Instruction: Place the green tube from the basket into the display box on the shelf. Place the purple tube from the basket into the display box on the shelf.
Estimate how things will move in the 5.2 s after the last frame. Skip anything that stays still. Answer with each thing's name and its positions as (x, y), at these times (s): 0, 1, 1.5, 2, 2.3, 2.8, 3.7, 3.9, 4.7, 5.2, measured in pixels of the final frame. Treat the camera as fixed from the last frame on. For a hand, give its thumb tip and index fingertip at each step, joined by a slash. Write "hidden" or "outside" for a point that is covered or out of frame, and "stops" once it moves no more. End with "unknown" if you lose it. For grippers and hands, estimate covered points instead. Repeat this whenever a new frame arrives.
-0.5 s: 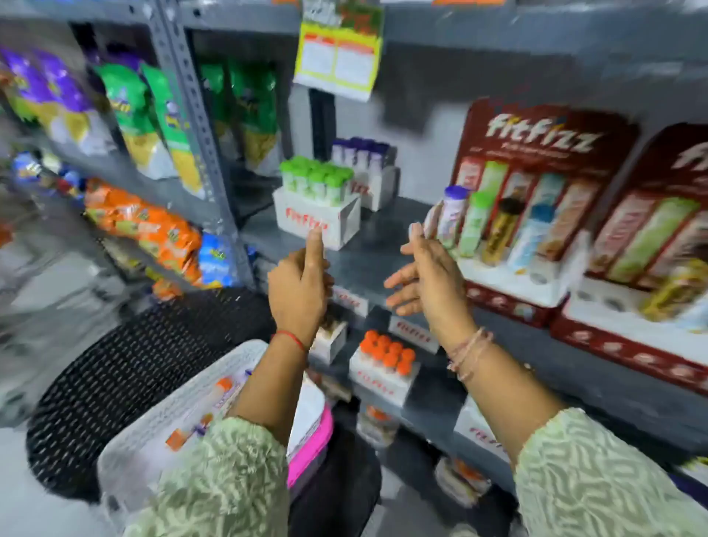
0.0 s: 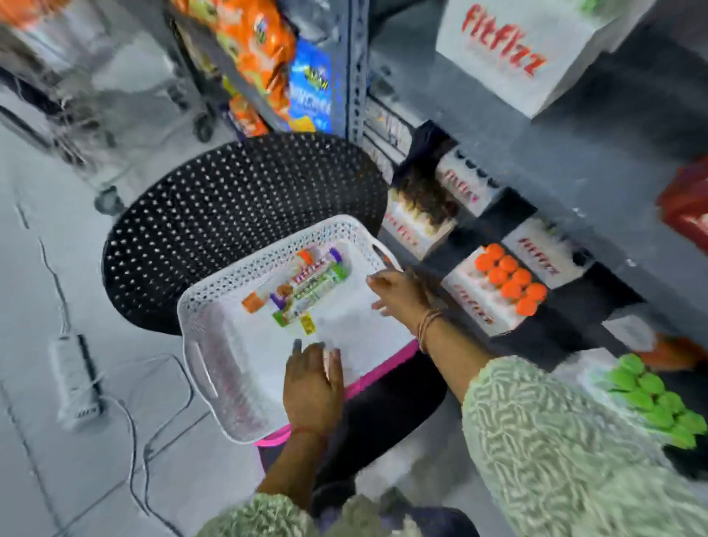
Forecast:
green-capped Fitfizz tube: (311, 295) (598, 305) hidden outside outside outside stops
purple-capped Fitfizz tube: (306, 277) (306, 277) (306, 277) (306, 277) (306, 277) (306, 277) (315, 301) (386, 307) outside outside
left hand: (334, 350)/(325, 354) (464, 333)/(426, 305) outside outside outside (618, 346)/(572, 285) (336, 371)/(309, 350) (345, 371)/(314, 349) outside outside
right hand: (366, 278)/(364, 285) (607, 285)/(641, 290) unknown

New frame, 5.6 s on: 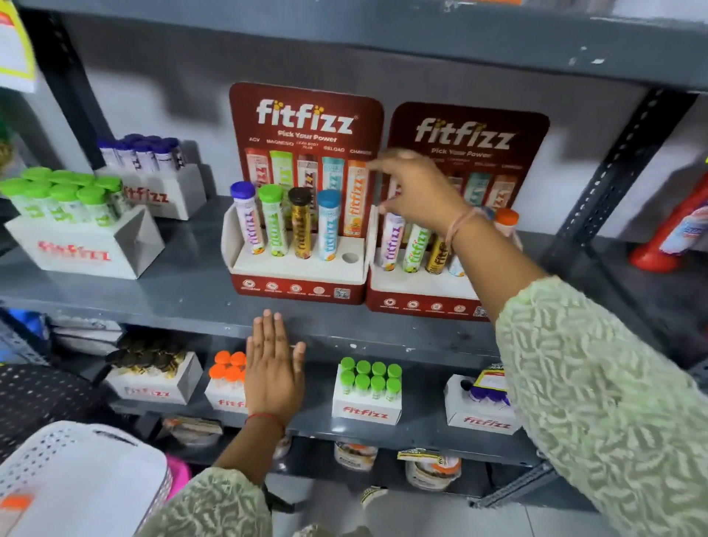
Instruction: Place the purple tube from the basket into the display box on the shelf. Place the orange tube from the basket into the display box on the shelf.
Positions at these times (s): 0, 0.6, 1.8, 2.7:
orange-capped Fitfizz tube: (7, 520) (7, 520) (324, 205) (357, 220)
left hand: (304, 339)/(277, 315) outside (279, 314)/(267, 306) (291, 325)/(279, 297)
right hand: (384, 206)/(368, 167) (59, 487)/(41, 488) (328, 180)/(300, 161) (357, 193)/(351, 181)

